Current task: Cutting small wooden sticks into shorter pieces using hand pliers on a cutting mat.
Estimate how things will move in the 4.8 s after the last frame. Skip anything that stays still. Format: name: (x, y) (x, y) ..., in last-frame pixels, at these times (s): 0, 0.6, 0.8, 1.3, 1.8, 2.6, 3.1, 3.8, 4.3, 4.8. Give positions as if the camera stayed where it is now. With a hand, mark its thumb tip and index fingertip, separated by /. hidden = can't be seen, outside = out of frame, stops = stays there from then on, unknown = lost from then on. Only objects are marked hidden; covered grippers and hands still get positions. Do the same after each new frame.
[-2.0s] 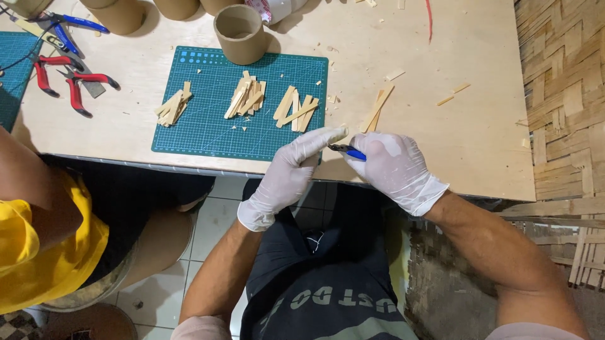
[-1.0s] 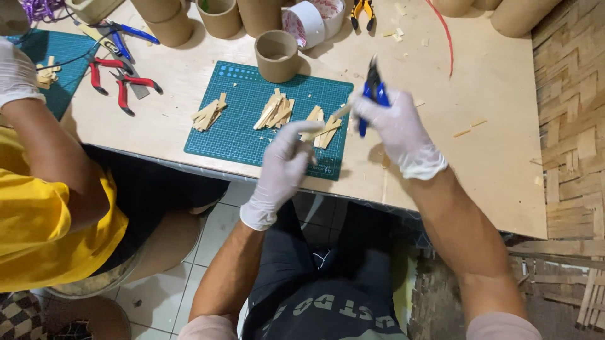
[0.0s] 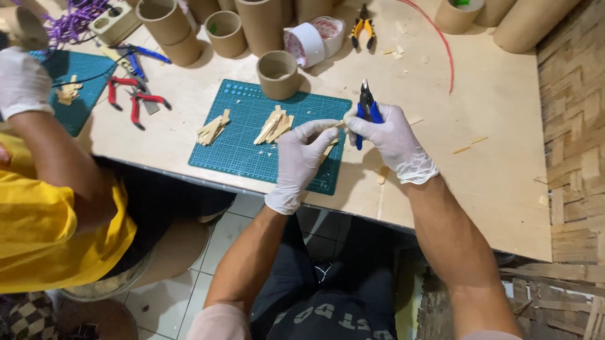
blue-handled cutting pliers: (366, 109) (448, 100) (415, 116) (401, 115) (404, 100) (368, 108) (376, 104) (338, 137) stops
flat wooden craft stick: (394, 152) (394, 152) (394, 152) (397, 136) (399, 125) (345, 124) (355, 125) (317, 161) (321, 164) (321, 165)
short wooden stick piece: (341, 124) (212, 127) hidden hidden hidden hidden hidden hidden hidden hidden
short pale wooden strip: hidden hidden hidden hidden hidden (310, 154) (337, 146) (310, 151) hidden hidden
left hand: (340, 129)/(337, 119) (208, 130)/(203, 126) (226, 134)/(224, 126) (318, 151)/(315, 144) (314, 145)/(314, 142) (309, 158)/(312, 131) (332, 156)/(332, 143) (320, 171)/(317, 155) (319, 172)/(315, 158) (322, 172)/(319, 160)
right hand: (344, 119)/(348, 118) (431, 119)/(435, 115) (403, 133)/(411, 132) (391, 140)/(399, 129) (382, 122)/(391, 113) (344, 128)/(351, 113) (350, 122)/(361, 109) (318, 155)/(321, 139) stops

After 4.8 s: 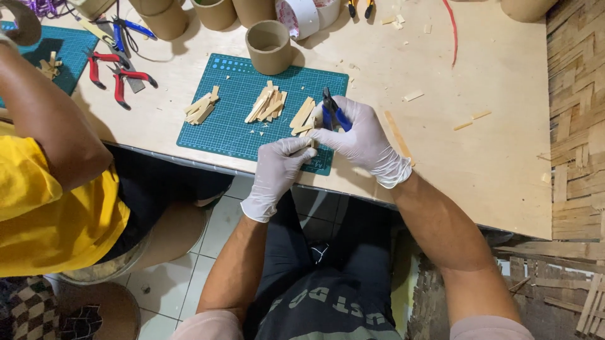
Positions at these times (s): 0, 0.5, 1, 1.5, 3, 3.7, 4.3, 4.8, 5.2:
blue-handled cutting pliers: (332, 110) (331, 123) (333, 122) (340, 123) (331, 122) (333, 122) (335, 118) (336, 118) (345, 156)
left hand: (315, 150)/(312, 138) (316, 148)/(318, 140) (320, 147)/(316, 137) (320, 148)/(311, 133) (324, 146)/(315, 138) (322, 141)/(319, 137) (321, 141)/(321, 135) (309, 148)/(317, 152) (299, 154)/(307, 137)
right hand: (310, 133)/(314, 117) (313, 144)/(316, 123) (311, 140)/(319, 130) (319, 140)/(327, 132) (309, 145)/(314, 130) (312, 142)/(322, 129) (315, 138)/(321, 122) (303, 143)/(316, 126) (332, 165)/(330, 156)

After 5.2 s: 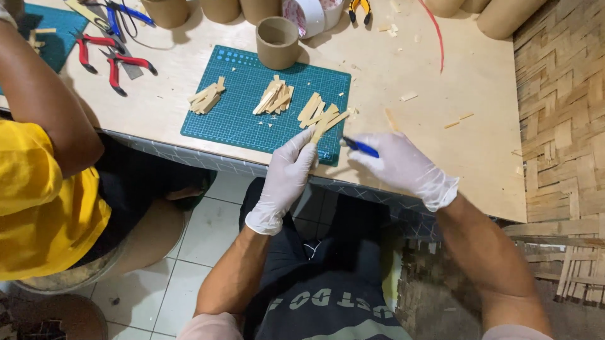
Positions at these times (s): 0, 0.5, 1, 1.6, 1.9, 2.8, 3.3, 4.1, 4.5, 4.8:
blue-handled cutting pliers: (360, 146) (358, 157) (356, 159) (353, 160) stops
flat wooden craft stick: (323, 125) (337, 142) (338, 148) (336, 149) (336, 148) (336, 149) (338, 150) (344, 150) stops
short pale wooden strip: (317, 136) (330, 153) (330, 157) (328, 159) (328, 157) (328, 158) (330, 159) hidden hidden hidden
left hand: (314, 145)/(321, 130) (331, 159)/(341, 147) (330, 162)/(342, 151) (328, 165)/(339, 152) (328, 163)/(340, 151) (327, 165)/(339, 152) (328, 166)/(338, 156) (331, 158)/(350, 144) (330, 164)/(351, 146) (330, 167)/(352, 143)
right hand: (349, 154)/(344, 147) (360, 169)/(350, 158) (357, 168)/(352, 158) (357, 168)/(350, 157) (352, 169)/(354, 160) (355, 171)/(353, 159) (354, 169)/(357, 157) (337, 186)/(358, 157) (354, 167)/(364, 159) (354, 164)/(360, 156)

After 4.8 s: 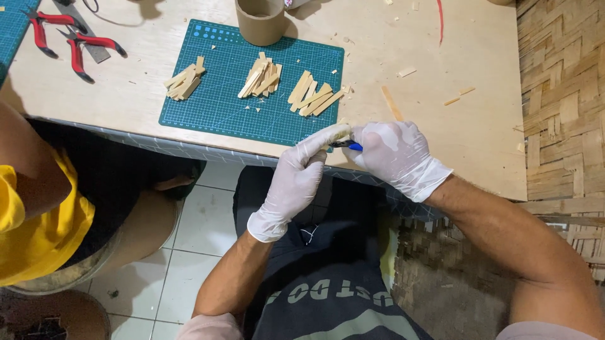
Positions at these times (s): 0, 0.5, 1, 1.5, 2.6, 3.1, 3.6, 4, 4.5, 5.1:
blue-handled cutting pliers: (347, 144) (382, 107) (372, 82) (345, 97) (305, 130) (373, 75) (364, 64) (426, 51) (404, 97) (419, 91)
flat wooden craft stick: (340, 130) (320, 137) (316, 137) (305, 127) (239, 98) (287, 89) (333, 81) (190, 70) hidden hidden
long tan wooden craft stick: (392, 105) (392, 105) (392, 105) (392, 105) (392, 105) (392, 105) (392, 105) (392, 105) (392, 105) (409, 97)
left hand: (325, 154)/(349, 128) (322, 147)/(344, 120) (312, 141)/(314, 118) (306, 133)/(310, 120) (243, 101)/(241, 90) (319, 100)/(317, 83) (346, 93)/(338, 81) (199, 62)/(200, 56) (273, 92)/(270, 86) (335, 91)/(334, 92)
right hand: (351, 149)/(357, 139) (355, 132)/(355, 123) (345, 100)/(349, 101) (324, 113)/(329, 108) (317, 130)/(307, 119) (354, 91)/(353, 84) (336, 85)/(337, 79) (403, 68)/(404, 63) (398, 118)/(399, 110) (401, 106)/(401, 105)

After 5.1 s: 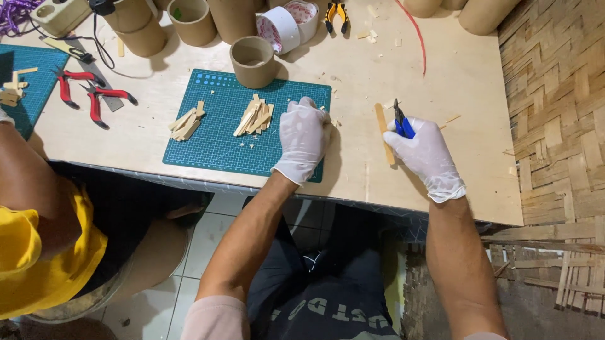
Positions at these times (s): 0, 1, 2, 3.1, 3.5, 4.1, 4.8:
blue-handled cutting pliers: (402, 123) (321, 134) (316, 141) (327, 140) (330, 135) (324, 143) (358, 131)
long tan wooden craft stick: (385, 133) (300, 140) (298, 147) (299, 144) (294, 139) (306, 147) (339, 168)
left hand: (326, 125)/(325, 126) (298, 150)/(299, 143) (303, 157)/(300, 147) (304, 153)/(300, 147) (302, 150)/(297, 146) (308, 155)/(305, 152) (327, 173)/(344, 193)
right hand: (386, 138)/(386, 136) (295, 144)/(299, 137) (294, 154)/(298, 143) (294, 153)/(302, 140) (304, 149)/(310, 141) (293, 155)/(303, 144) (340, 174)/(337, 157)

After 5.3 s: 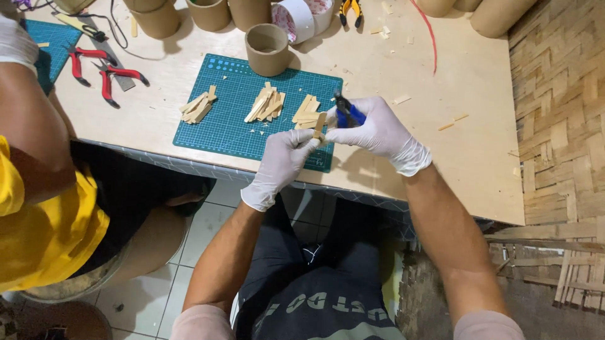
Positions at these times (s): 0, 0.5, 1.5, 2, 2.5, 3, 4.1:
blue-handled cutting pliers: (346, 110) (332, 123) (354, 145) (347, 150) (347, 149) (345, 150) (340, 145)
long tan wooden craft stick: (320, 126) (317, 128) (321, 125) (332, 133) (333, 135) (330, 135) (328, 130)
left hand: (324, 142)/(324, 139) (322, 139)/(324, 141) (314, 138)/(324, 133) (320, 149)/(332, 151) (322, 152)/(334, 155) (322, 152)/(330, 159) (314, 144)/(322, 108)
right hand: (319, 138)/(332, 129) (303, 138)/(319, 141) (344, 154)/(340, 148) (339, 157)/(341, 154) (342, 155)/(346, 152) (341, 155)/(345, 152) (338, 153)/(348, 146)

